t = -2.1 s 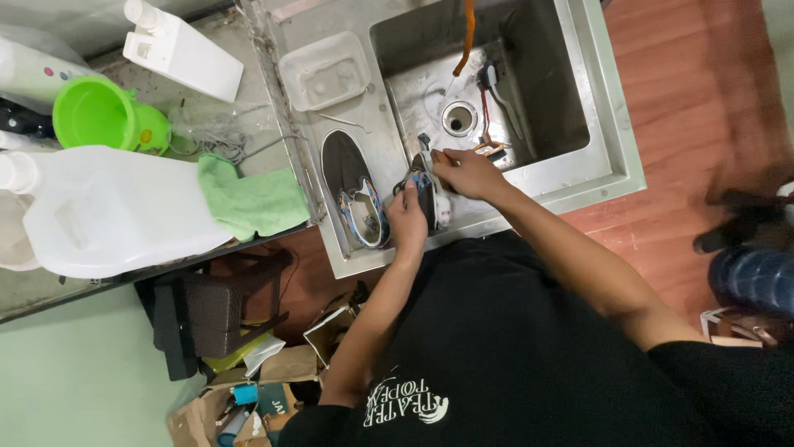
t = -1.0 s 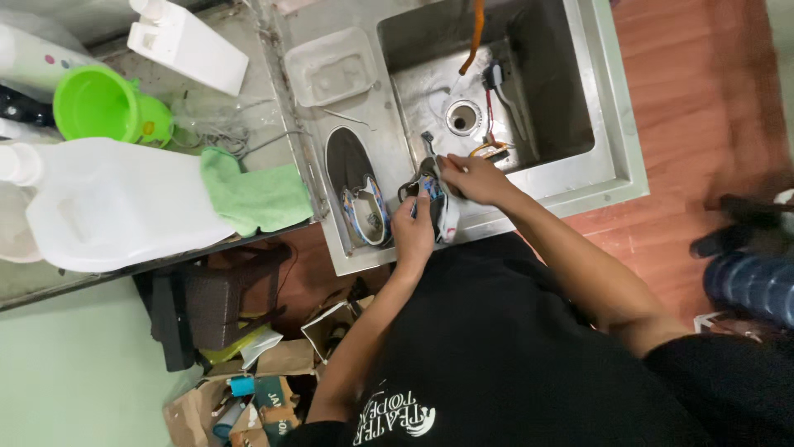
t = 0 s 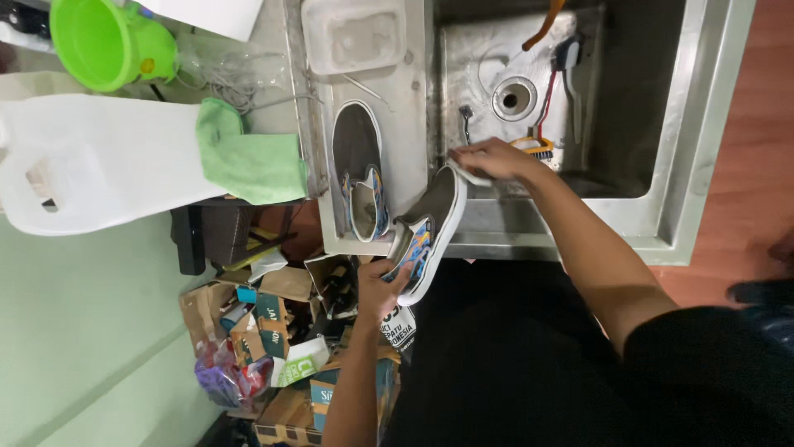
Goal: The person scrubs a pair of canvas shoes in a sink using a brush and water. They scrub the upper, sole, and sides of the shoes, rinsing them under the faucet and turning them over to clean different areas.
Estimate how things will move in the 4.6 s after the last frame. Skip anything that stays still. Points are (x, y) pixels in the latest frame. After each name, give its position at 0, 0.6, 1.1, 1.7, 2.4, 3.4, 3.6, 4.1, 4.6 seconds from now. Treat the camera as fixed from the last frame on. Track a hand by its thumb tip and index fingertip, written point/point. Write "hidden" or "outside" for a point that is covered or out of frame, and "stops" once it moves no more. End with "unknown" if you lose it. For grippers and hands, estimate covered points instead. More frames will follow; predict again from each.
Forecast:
dark canvas slip-on shoe: (428, 233) (427, 235) (418, 249) (408, 241) (412, 222) (399, 219) (407, 225) (405, 227) (408, 235)
wooden block scrub brush: (469, 169) (454, 160) (445, 186) (433, 216) (418, 269) (396, 238) (412, 188) (437, 162) (431, 173)
left hand: (414, 266)/(400, 283) (410, 267)/(399, 286) (395, 252)/(387, 278) (397, 242)/(390, 266) (396, 216)/(405, 232) (369, 209)/(380, 207) (373, 215)/(383, 213) (362, 233)/(372, 234) (366, 243)/(379, 246)
right hand: (459, 160)/(457, 153) (431, 152)/(443, 151) (435, 209)/(443, 170) (422, 233)/(438, 189) (396, 292)/(424, 237) (390, 249)/(395, 204) (393, 202)/(413, 166) (418, 157)/(439, 148) (418, 195)/(426, 159)

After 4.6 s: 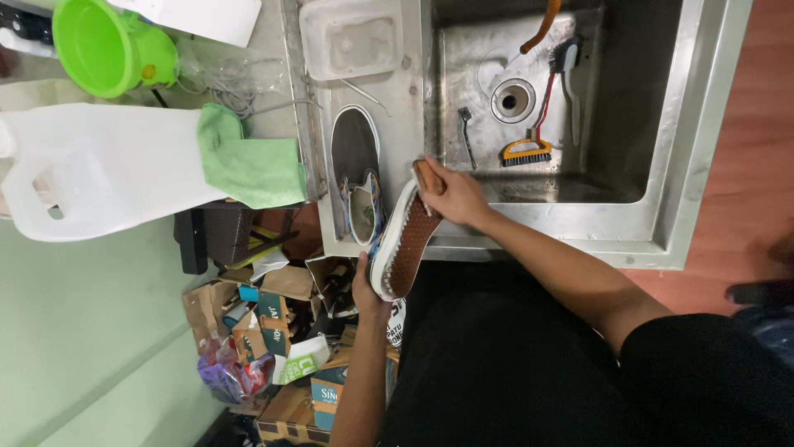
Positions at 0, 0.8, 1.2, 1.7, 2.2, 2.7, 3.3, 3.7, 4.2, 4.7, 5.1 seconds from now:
dark canvas slip-on shoe: (404, 238) (410, 232) (418, 229) (409, 230) (412, 238) (406, 232) (415, 228) (449, 223) (456, 232) (449, 221) (432, 222)
wooden block scrub brush: (427, 179) (432, 170) (454, 169) (439, 171) (464, 165) (444, 188) (443, 232) (491, 235) (495, 235) (482, 252) (470, 231)
left hand: (364, 247)/(377, 249) (373, 239)/(384, 239) (374, 240)/(383, 239) (376, 249)/(374, 274) (391, 261)/(377, 275) (391, 234)/(380, 254) (410, 218)/(406, 245) (458, 213)/(445, 195) (459, 217)/(452, 198) (447, 220)/(454, 229) (428, 228)/(437, 240)
right hand: (415, 201)/(422, 165) (426, 184)/(427, 150) (441, 157)/(452, 152) (435, 185)/(436, 151) (445, 154)/(459, 164) (429, 194)/(454, 169) (425, 231)/(449, 210) (473, 239)/(499, 205) (468, 254)/(507, 207) (464, 272)/(492, 232) (452, 244)/(478, 208)

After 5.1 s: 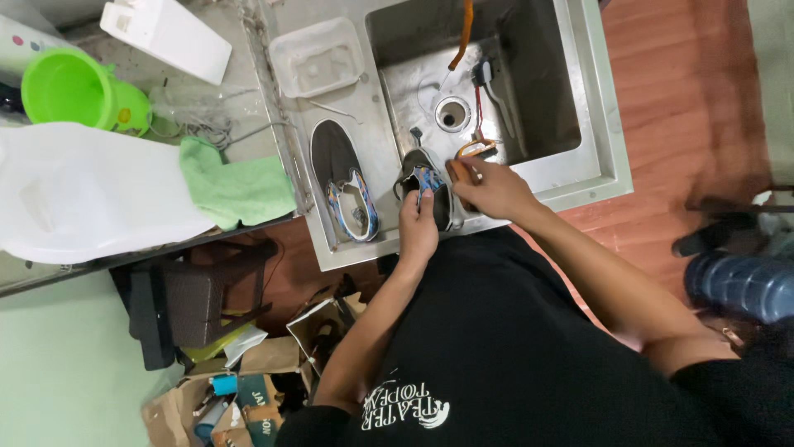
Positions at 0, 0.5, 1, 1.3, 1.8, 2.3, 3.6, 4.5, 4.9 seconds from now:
dark canvas slip-on shoe: (424, 186) (426, 194) (427, 184) (433, 180) (407, 197) (410, 196) (390, 211) (405, 216) (407, 234)
wooden block scrub brush: (460, 178) (444, 161) (455, 165) (458, 144) (434, 186) (426, 161) (393, 167) (451, 154) (400, 87)
left hand: (422, 192)/(432, 203) (415, 200)/(426, 209) (421, 169)/(412, 174) (425, 170)/(414, 175) (395, 191)/(404, 196) (392, 196)/(401, 203) (357, 215)/(365, 215) (369, 236)/(376, 238) (371, 260)/(385, 263)
right hand: (450, 187)/(460, 162) (422, 156)/(433, 152) (440, 177)/(456, 146) (449, 147)/(460, 131) (427, 199)/(433, 167) (417, 167)/(422, 144) (392, 175)/(385, 148) (442, 123)/(450, 139) (483, 127)/(481, 125)

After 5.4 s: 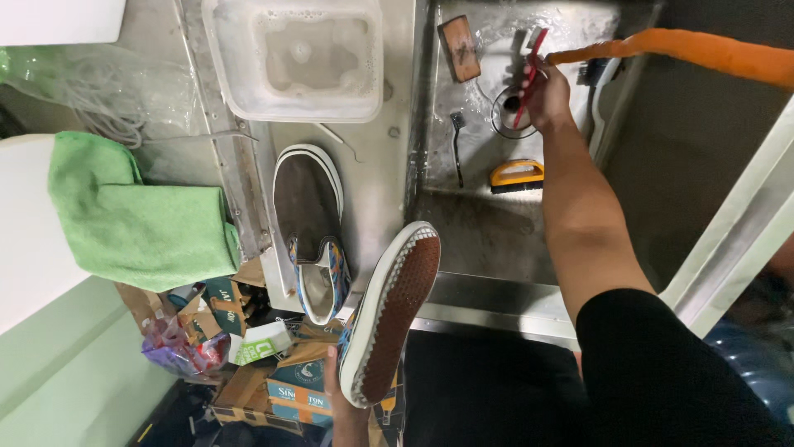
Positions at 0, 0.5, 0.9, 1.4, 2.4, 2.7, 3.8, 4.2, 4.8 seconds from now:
dark canvas slip-on shoe: (387, 314) (385, 314) (373, 323) (331, 349) (450, 347) (443, 394) (415, 395) (398, 385) (382, 401)
red toothbrush: (531, 75) (532, 109) (469, 92) (323, 71) (558, 342) (542, 352) (504, 371) (498, 360) (471, 386)
left hand: (328, 350)/(353, 326) (328, 352)/(349, 335) (312, 348)/(335, 328) (294, 350)/(315, 332) (451, 339)/(449, 333) (440, 389)/(454, 371) (404, 386)/(420, 371) (378, 379)/(394, 369) (352, 395)/(376, 390)
right hand: (537, 56)/(531, 74) (532, 90)/(526, 85) (471, 117)/(471, 79) (325, 75)/(338, 81) (499, 341)/(536, 359) (484, 350)/(523, 364) (453, 366)/(488, 373) (450, 353)/(486, 364) (423, 386)/(461, 383)

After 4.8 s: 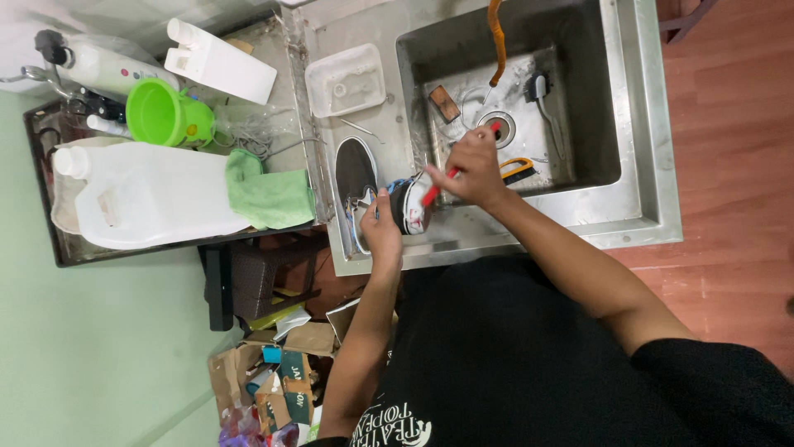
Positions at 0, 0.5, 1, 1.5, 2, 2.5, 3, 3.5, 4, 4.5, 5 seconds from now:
dark canvas slip-on shoe: (408, 205) (414, 204) (410, 208) (407, 211) (402, 214) (403, 216) (405, 219) (407, 228) (407, 232) (404, 224) (401, 224)
red toothbrush: (455, 168) (460, 159) (445, 186) (438, 169) (439, 169) (431, 189) (446, 175) (438, 172) (424, 177) (446, 155) (423, 196)
left hand: (388, 192)/(404, 198) (385, 190)/(400, 197) (383, 197)/(398, 205) (371, 210)/(385, 214) (361, 220)/(374, 221) (368, 217)/(384, 220) (366, 221)/(384, 231) (380, 226)/(393, 244) (379, 230)/(390, 249) (363, 228)/(377, 235) (366, 229)/(377, 231)
right hand: (425, 168)/(452, 176) (432, 156)/(457, 166) (419, 182)/(440, 191) (410, 168)/(436, 177) (414, 165)/(437, 176) (403, 187)/(423, 198) (420, 171)/(443, 180) (415, 180)/(437, 184) (399, 194)/(419, 189) (420, 158)/(442, 161) (397, 198)/(418, 206)

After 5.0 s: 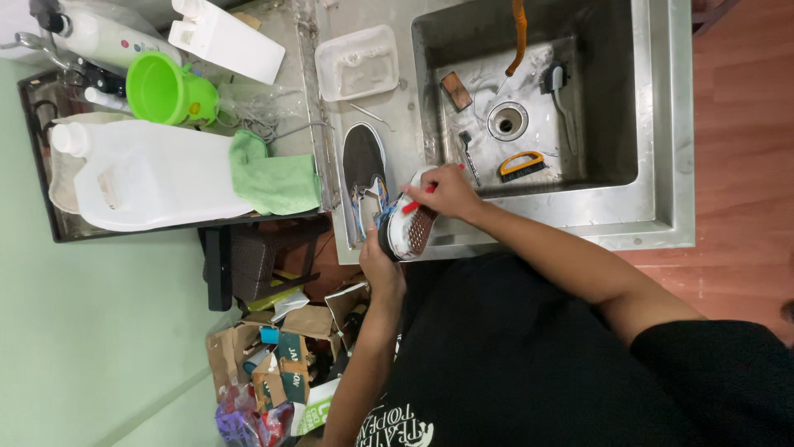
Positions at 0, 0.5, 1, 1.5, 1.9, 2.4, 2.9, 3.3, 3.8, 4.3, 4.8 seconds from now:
red toothbrush: (432, 189) (449, 154) (444, 166) (468, 159) (458, 161) (484, 171) (427, 186) (435, 174) (428, 186) (452, 161) (450, 157)
left hand: (373, 221)/(383, 223) (363, 226)/(377, 228) (363, 240)/(373, 239) (362, 239)/(373, 236) (361, 240)/(373, 237) (361, 241)/(371, 240) (365, 232)/(376, 232) (369, 228)/(383, 228) (367, 226)/(382, 229) (364, 232)/(379, 234) (362, 238)/(373, 239)
right hand: (405, 190)/(427, 199) (423, 152)/(445, 160) (419, 164)/(436, 172) (444, 152)/(463, 164) (436, 151)/(447, 164) (461, 166)/(474, 174) (404, 189)/(420, 194) (409, 172)/(432, 181) (404, 188)/(420, 196) (425, 156)/(445, 166) (428, 152)/(441, 165)

